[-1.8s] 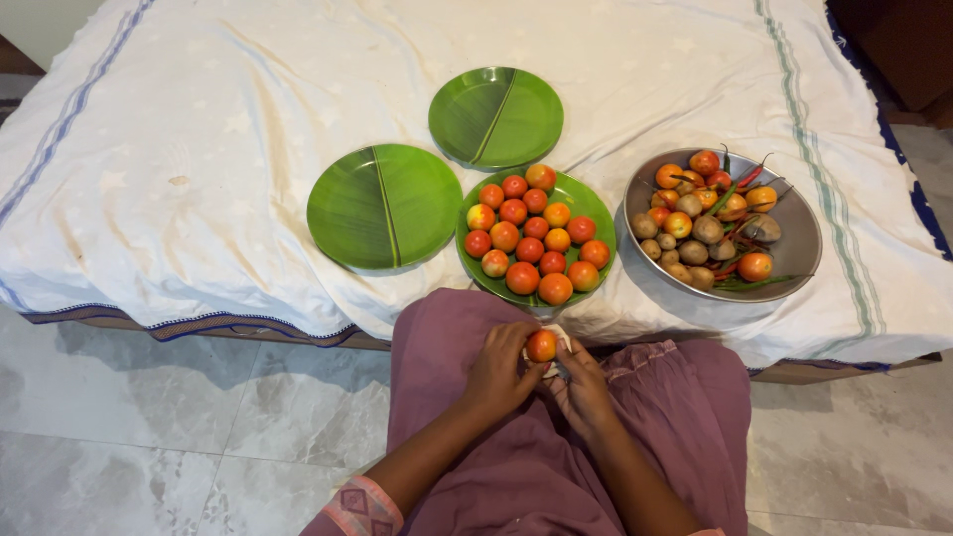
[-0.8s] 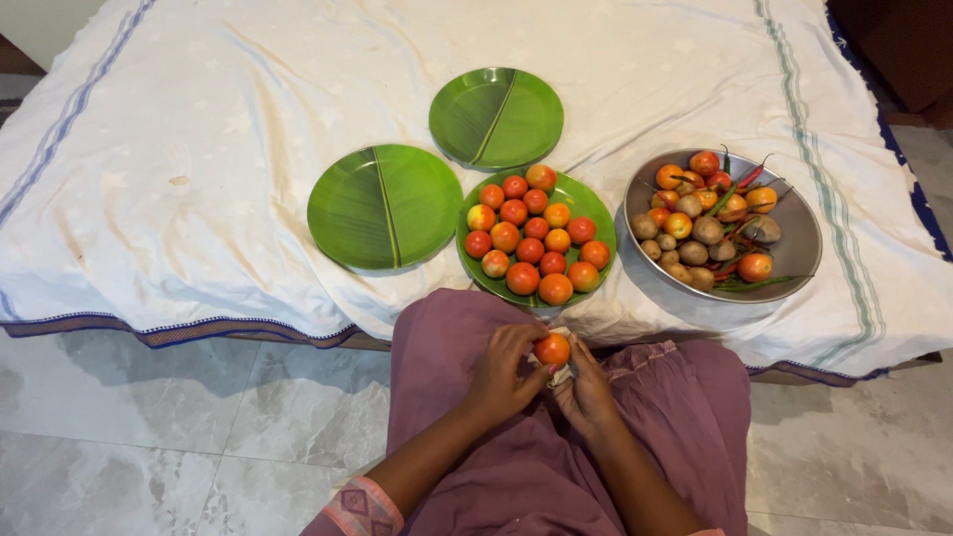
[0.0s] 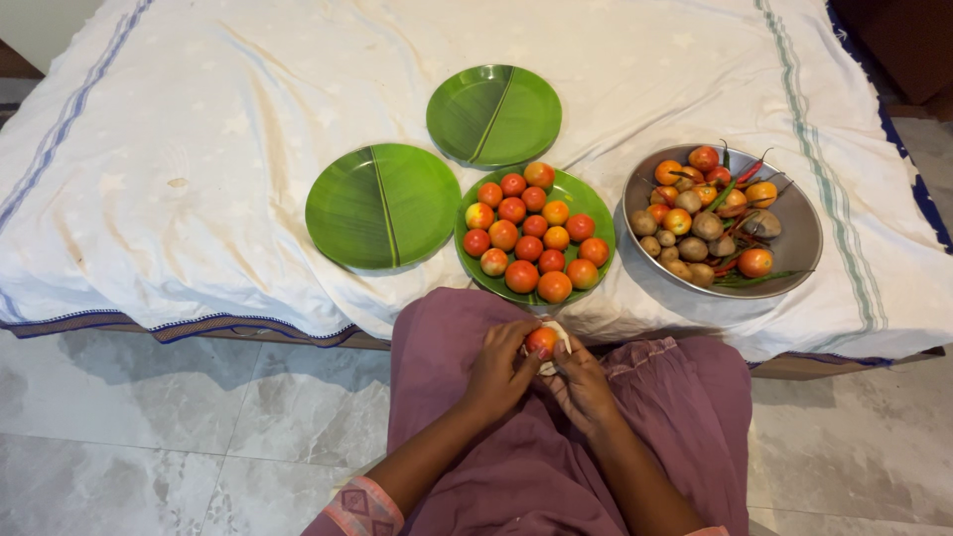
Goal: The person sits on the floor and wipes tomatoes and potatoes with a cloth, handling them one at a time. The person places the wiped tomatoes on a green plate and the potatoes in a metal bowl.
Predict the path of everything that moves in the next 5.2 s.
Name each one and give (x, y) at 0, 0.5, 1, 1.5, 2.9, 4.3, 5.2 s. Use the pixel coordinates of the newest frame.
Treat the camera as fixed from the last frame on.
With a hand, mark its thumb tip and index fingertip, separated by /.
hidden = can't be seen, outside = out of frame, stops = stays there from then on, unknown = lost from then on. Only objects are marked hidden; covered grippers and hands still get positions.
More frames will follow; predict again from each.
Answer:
red-orange tomato: (542, 342) (543, 344) (538, 349) (540, 355) (547, 366) (615, 229) (604, 225)
small white cloth: (555, 347) (561, 351) (561, 346) (552, 350) (556, 379) (679, 327) (687, 322)
left hand: (543, 354)/(536, 324) (550, 365)/(533, 332) (543, 368)/(537, 330) (522, 370)/(534, 342) (552, 387)/(552, 336) (617, 245)/(613, 217) (608, 240)/(602, 209)
right hand: (562, 339)/(542, 325) (568, 339)/(552, 328) (552, 344)/(548, 327) (525, 362)/(533, 335) (558, 348)/(539, 337) (704, 315)/(682, 303) (715, 310)/(688, 296)

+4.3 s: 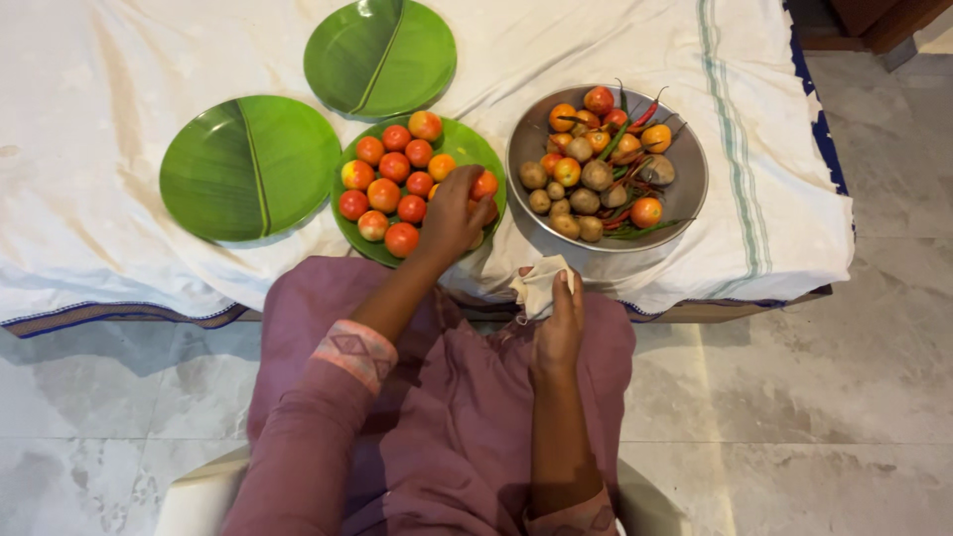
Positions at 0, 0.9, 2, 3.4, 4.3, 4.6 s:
small white cloth: (542, 286) (548, 280) (565, 285) (554, 287) (457, 338) (431, 337)
round brown potato: (532, 174) (532, 174) (532, 174) (542, 175) (398, 343) (389, 339)
left hand: (488, 200)/(479, 170) (498, 193)/(492, 159) (626, 208)/(630, 186) (546, 201)/(536, 161) (394, 355)/(407, 338) (388, 347)/(391, 323)
right hand: (564, 272)/(547, 260) (575, 267)/(553, 253) (595, 278)/(574, 262) (585, 276)/(560, 265) (463, 332)/(457, 313) (429, 343)/(425, 318)

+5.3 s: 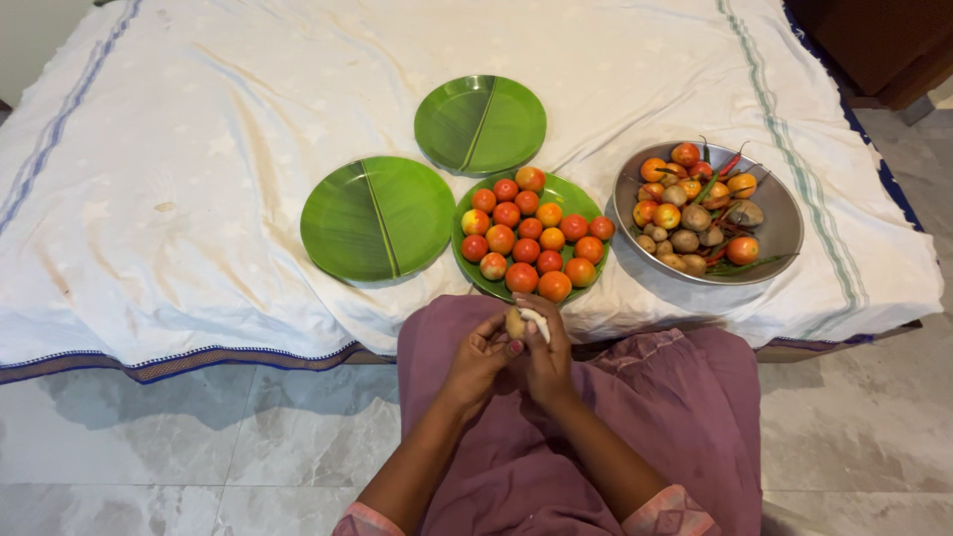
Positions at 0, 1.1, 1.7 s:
round brown potato: (518, 322) (527, 332) (538, 341)
left hand: (519, 343)/(519, 313) (521, 339)/(531, 329) (522, 345)/(540, 341)
right hand: (530, 322)/(522, 303) (535, 355)/(537, 317) (562, 321)/(532, 316)

